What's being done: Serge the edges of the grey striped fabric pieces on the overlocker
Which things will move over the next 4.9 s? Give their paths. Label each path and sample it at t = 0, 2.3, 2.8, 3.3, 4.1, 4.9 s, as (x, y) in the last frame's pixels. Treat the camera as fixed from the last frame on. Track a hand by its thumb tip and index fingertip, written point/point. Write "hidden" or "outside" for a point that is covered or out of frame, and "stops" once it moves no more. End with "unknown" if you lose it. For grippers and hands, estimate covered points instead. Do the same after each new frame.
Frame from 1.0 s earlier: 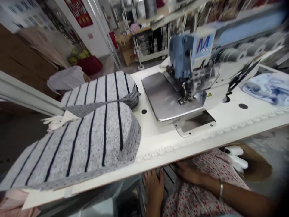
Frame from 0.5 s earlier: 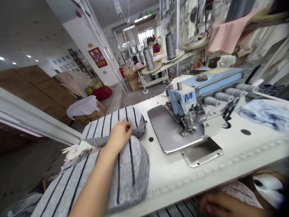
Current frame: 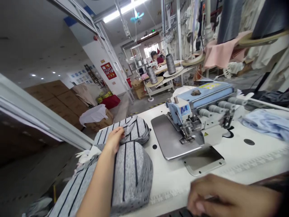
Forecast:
grey striped fabric piece: (126, 128) (111, 176) (106, 176) (108, 172) (110, 167) (107, 171)
left hand: (125, 126)/(124, 127) (91, 166)/(87, 166) (133, 208)/(134, 185) unknown
right hand: (185, 194)/(180, 204) (127, 167)/(127, 159) (132, 162)/(127, 155) (155, 155)/(149, 170) (133, 147)/(126, 148) (136, 190)/(134, 196)

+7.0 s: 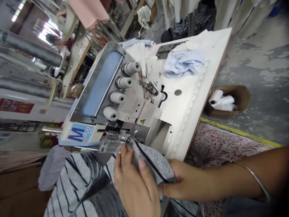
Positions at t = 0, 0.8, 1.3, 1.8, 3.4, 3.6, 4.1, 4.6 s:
grey striped fabric piece: (113, 178) (119, 173) (150, 172) (142, 170) (143, 172) (146, 168) (150, 172) (147, 170)
left hand: (138, 161)/(131, 147) (155, 193)/(137, 155) (142, 182)/(139, 150) (145, 178)/(133, 160) outside (197, 197)/(200, 187) outside/(215, 214) outside/(217, 214)
right hand: (158, 195)/(156, 195) (142, 177)/(149, 176) (154, 174)/(164, 175) (159, 177)/(161, 174) (195, 203)/(195, 197) (210, 208)/(213, 202) outside/(223, 214) outside/(228, 216)

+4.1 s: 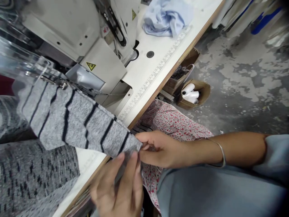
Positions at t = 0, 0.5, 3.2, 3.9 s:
grey striped fabric piece: (79, 121) (78, 120) (32, 107) outside
left hand: (130, 165)/(131, 157) (131, 164)/(135, 158) (89, 130)/(79, 107) (46, 117)/(48, 99)
right hand: (135, 162)/(139, 158) (135, 165)/(143, 160) (80, 116)/(103, 130) (88, 114)/(100, 123)

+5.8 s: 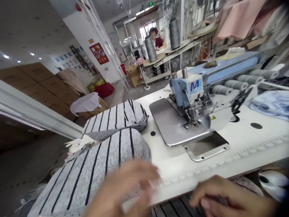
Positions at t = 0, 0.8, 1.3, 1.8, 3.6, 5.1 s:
grey striped fabric piece: (115, 118) (180, 167) (81, 174) (104, 165) (97, 165) (126, 146)
left hand: (148, 180)/(150, 179) (174, 125)/(163, 126) unknown
right hand: (204, 207)/(194, 210) (164, 150)/(151, 128) (120, 128)/(119, 141) (124, 147)/(123, 139) (143, 187)/(129, 187) (164, 152)/(157, 143)

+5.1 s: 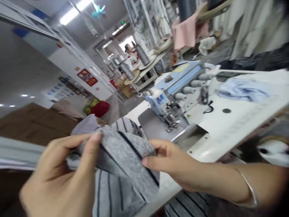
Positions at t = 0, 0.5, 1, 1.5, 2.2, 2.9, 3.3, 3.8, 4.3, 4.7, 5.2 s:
grey striped fabric piece: (124, 163) (144, 143) (158, 136) (157, 134) (184, 143) (177, 136) (174, 143) (178, 141) (181, 143) (185, 144) (180, 144)
left hand: (98, 136)/(91, 134) (165, 134)/(165, 129) (180, 136)/(173, 124) (175, 147)/(178, 133) (182, 148)/(180, 131) (185, 159)/(184, 140) (215, 197)/(220, 187) (209, 191)/(210, 187) outside/(217, 195) (218, 209)/(231, 192) (221, 211)/(239, 199)
right hand: (138, 164)/(136, 158) (179, 160)/(173, 160) (189, 157)/(181, 157) (175, 147)/(179, 155) (187, 138)/(192, 146) (196, 151)/(187, 153) (223, 163)/(212, 193) (227, 157)/(211, 189) (232, 194)/(230, 196) (237, 208)/(239, 204) outside/(253, 214)

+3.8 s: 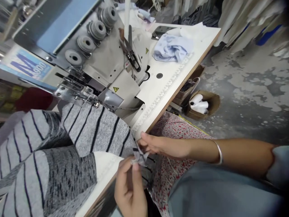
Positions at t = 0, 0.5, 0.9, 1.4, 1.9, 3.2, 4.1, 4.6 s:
grey striped fabric piece: (99, 130) (101, 130) (106, 131) (104, 131) (103, 152) (100, 132) (56, 112) (65, 121)
left hand: (136, 163)/(137, 159) (139, 185)/(135, 168) (143, 173)/(145, 162) (147, 170)/(152, 162) (109, 167)/(108, 157) (107, 131)/(103, 115) (68, 152)/(101, 119) (95, 140)/(85, 126)
right hand: (141, 132)/(133, 164) (141, 166)/(146, 163) (148, 172)/(152, 166) (152, 176)/(159, 169) (142, 169)/(142, 175) (141, 162)/(156, 163) (107, 125)/(113, 135) (113, 131)/(118, 138)

